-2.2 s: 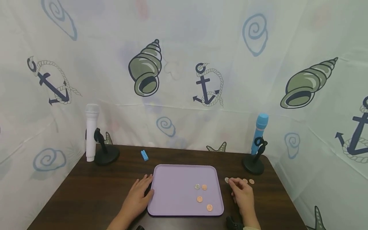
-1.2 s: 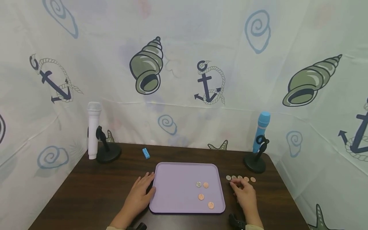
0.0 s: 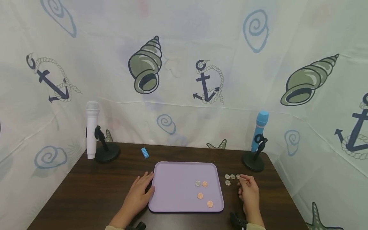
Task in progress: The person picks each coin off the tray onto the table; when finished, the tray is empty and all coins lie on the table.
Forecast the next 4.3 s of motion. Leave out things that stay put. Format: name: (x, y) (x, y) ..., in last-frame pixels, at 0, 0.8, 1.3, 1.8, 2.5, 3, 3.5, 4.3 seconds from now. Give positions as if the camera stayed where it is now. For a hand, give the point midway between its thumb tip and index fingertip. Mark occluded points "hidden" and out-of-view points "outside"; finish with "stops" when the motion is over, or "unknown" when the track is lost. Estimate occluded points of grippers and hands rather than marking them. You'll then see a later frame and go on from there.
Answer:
copper coin: (210, 204) (209, 205) hidden hidden (239, 180) (238, 180) (237, 181) (234, 184)
right hand: (234, 176) (206, 204) (206, 203) (211, 189) (234, 180) (233, 179) (233, 179) (230, 183)

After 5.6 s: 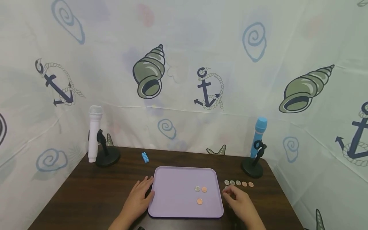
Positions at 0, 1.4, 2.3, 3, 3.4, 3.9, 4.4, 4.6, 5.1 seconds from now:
copper coin: (200, 201) (202, 202) hidden (249, 188) (246, 190) (242, 191) stops
right hand: (218, 194) (197, 204) (223, 189) (245, 185) (241, 188) (237, 189) stops

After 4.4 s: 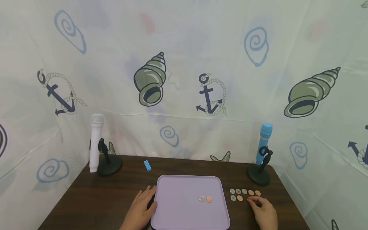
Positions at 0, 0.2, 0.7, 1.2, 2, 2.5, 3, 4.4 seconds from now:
copper coin: (209, 199) (209, 199) (209, 199) (209, 199) (209, 199) (209, 199) (209, 203) (257, 193)
right hand: (243, 199) (243, 199) (243, 198) (245, 196) (212, 196) (203, 199) (203, 199) (253, 191)

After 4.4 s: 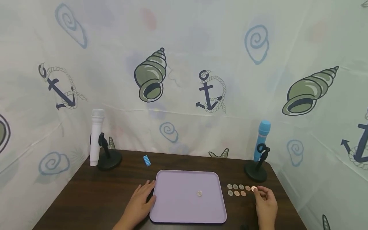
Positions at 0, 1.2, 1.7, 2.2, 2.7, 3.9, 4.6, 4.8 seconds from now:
copper coin: (254, 188) (249, 194) stops
silver coin: (200, 194) (200, 194) (200, 194) (200, 194) (200, 194) (201, 193) (245, 192) (257, 193)
right hand: (250, 187) (246, 194) (258, 190) (209, 184) (195, 191) (195, 192) (240, 192) (251, 190)

